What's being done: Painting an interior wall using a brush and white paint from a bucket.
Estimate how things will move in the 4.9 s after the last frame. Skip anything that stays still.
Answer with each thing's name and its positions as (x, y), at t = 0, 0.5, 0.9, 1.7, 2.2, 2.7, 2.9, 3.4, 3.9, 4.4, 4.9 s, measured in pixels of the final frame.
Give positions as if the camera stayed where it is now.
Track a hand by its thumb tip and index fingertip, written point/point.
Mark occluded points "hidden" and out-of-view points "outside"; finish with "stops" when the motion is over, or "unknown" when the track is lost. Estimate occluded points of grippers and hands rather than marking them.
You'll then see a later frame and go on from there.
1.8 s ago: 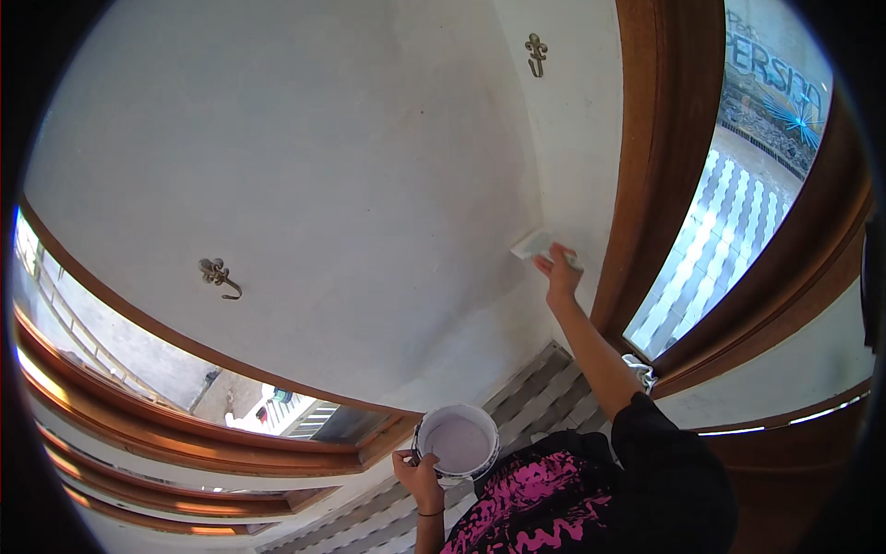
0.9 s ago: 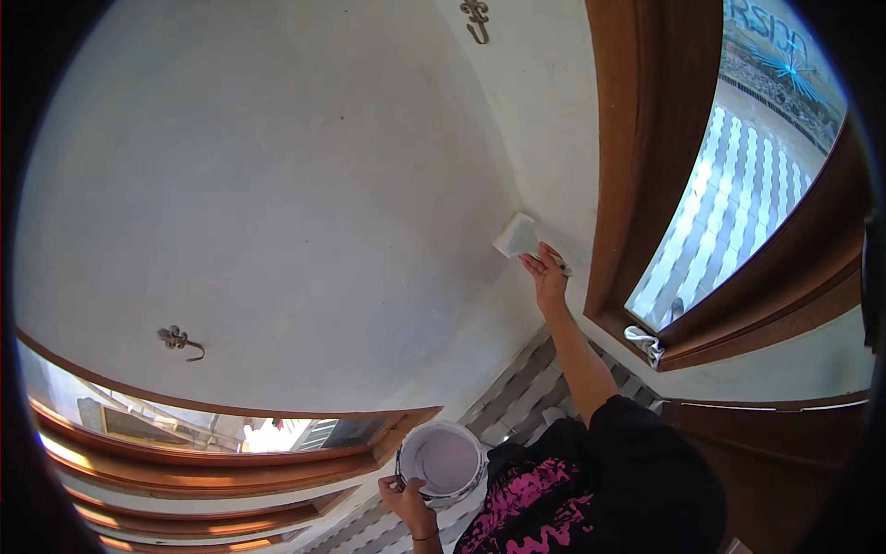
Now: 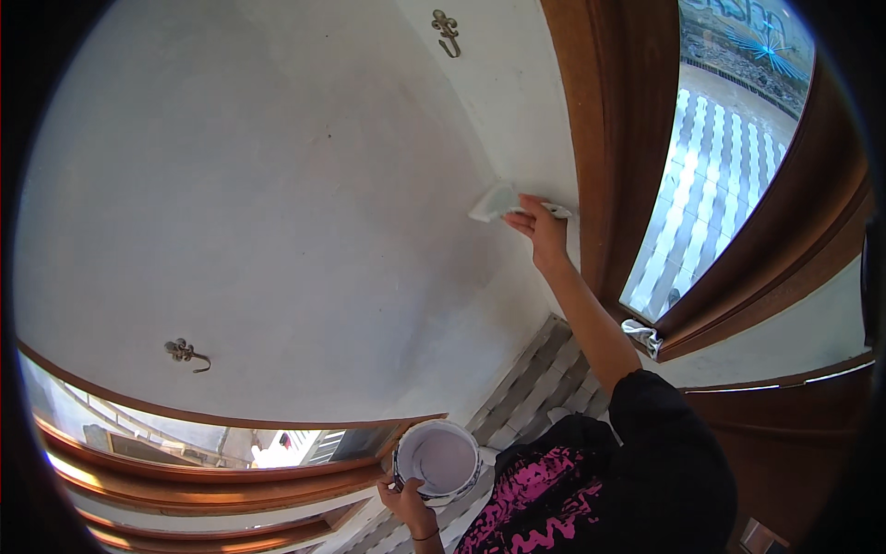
wide white paint brush: (507, 205) (511, 254) (494, 237) outside (430, 101) outside (378, 60) outside (410, 46) hidden (396, 63)
small white paint bucket: (438, 461) (439, 465) (436, 464) (433, 470) (437, 474) (434, 451) (439, 438) (449, 438) (450, 444) (446, 450) (444, 440)
left hand: (419, 481)/(400, 480) (422, 489)/(403, 487) (419, 484)/(398, 483) (412, 481)/(394, 478) (410, 480)/(401, 482) (412, 468)/(404, 471) (415, 454)/(408, 458) (424, 455)/(413, 456) (425, 455)/(415, 457) (423, 464)/(413, 464) (418, 447)/(399, 443)
right hand: (525, 201)/(523, 198) (528, 258)/(528, 255) (500, 224)/(499, 225) outside (450, 93)/(447, 85) outside (415, 76)/(384, 56) outside (425, 25)/(425, 26) unknown

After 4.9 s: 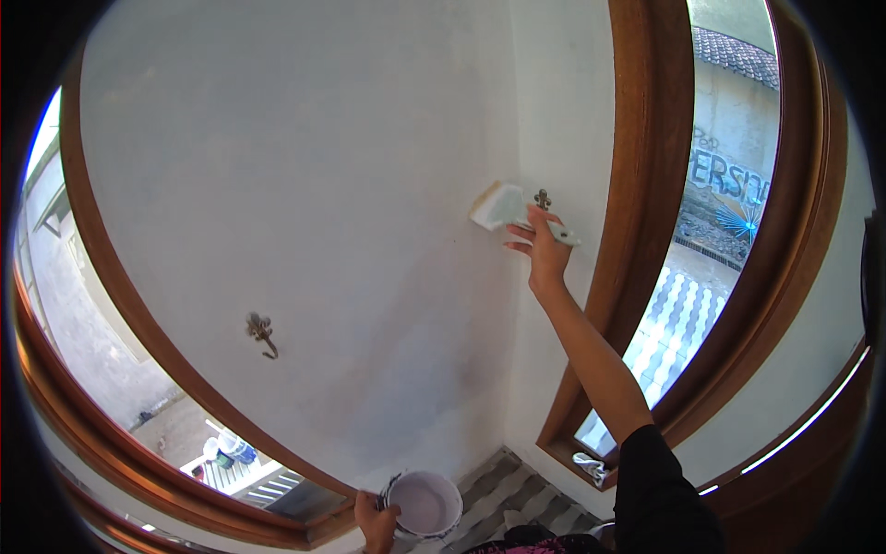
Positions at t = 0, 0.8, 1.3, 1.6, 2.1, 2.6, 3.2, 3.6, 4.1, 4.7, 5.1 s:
wide white paint brush: (512, 212) (455, 510) (423, 520) (426, 517) (433, 516) (487, 474) (465, 470) (469, 474) (471, 477) (487, 471) (505, 459)
small white paint bucket: (422, 506) (425, 519) (424, 525) (434, 522) (428, 519) (443, 493) (460, 478) (461, 479) (461, 482) (464, 481) (467, 477)
left hand: (394, 507)/(378, 500) (399, 528)/(383, 523) (396, 534)/(382, 530) (406, 533)/(394, 530) (397, 530)/(382, 526) (413, 498)/(394, 491) (434, 483)/(418, 477) stops
right hand: (534, 209)/(530, 208) (468, 503)/(462, 504) (417, 518)/(418, 521) (416, 516)/(414, 515) (449, 508)/(442, 509) (511, 464)/(506, 458) (460, 470)/(465, 466) (471, 470)/(474, 467) (467, 473)/(472, 469) (492, 465)/(493, 463) (526, 446)/(524, 445)

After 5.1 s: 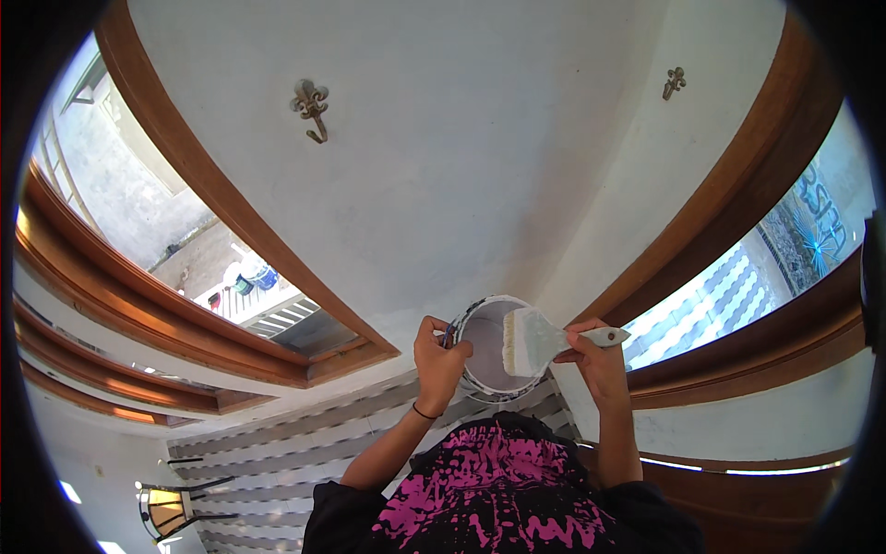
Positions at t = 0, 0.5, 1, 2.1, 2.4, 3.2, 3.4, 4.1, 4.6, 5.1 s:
wide white paint brush: (545, 341) (568, 325) (618, 223) hidden hidden outside hidden outside hidden outside
small white paint bucket: (498, 348) (504, 329) (512, 311) (439, 338) (451, 338) (464, 347) (459, 348) (457, 346) (461, 347) (454, 341)
left hand: (465, 345)/(449, 334) (471, 328)/(452, 312) (478, 308)/(458, 292) (414, 343)/(394, 335) (425, 344)/(403, 334) (439, 350)/(417, 338) (433, 350)/(412, 340) (430, 349)/(410, 338) (427, 350)/(412, 345) (425, 343)/(410, 336)
right hand: (573, 333)/(570, 331) (594, 323)/(596, 321) (654, 230)/(648, 228) unknown

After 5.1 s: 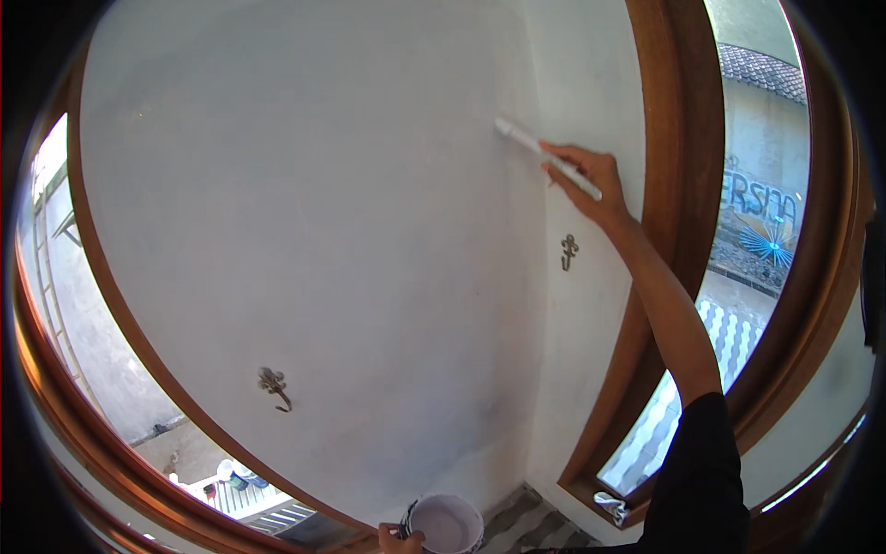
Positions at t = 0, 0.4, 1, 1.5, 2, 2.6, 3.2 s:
wide white paint brush: (540, 150) (558, 72) (535, 186) (538, 85) (544, 265) (538, 313) (529, 242)
small white paint bucket: (444, 526) (460, 528) (438, 534) (459, 540) (442, 552) outside outside
left hand: (418, 532)/(403, 529) (432, 533)/(419, 529) (410, 545)/(397, 539) (430, 547)/(416, 543) outside/(401, 553) outside outside
right hand: (553, 165)/(548, 142) (559, 68)/(557, 57) (553, 199)/(547, 176) (553, 82)/(552, 81) (563, 271)/(566, 271) (545, 297)/(545, 301) (550, 251)/(553, 246)

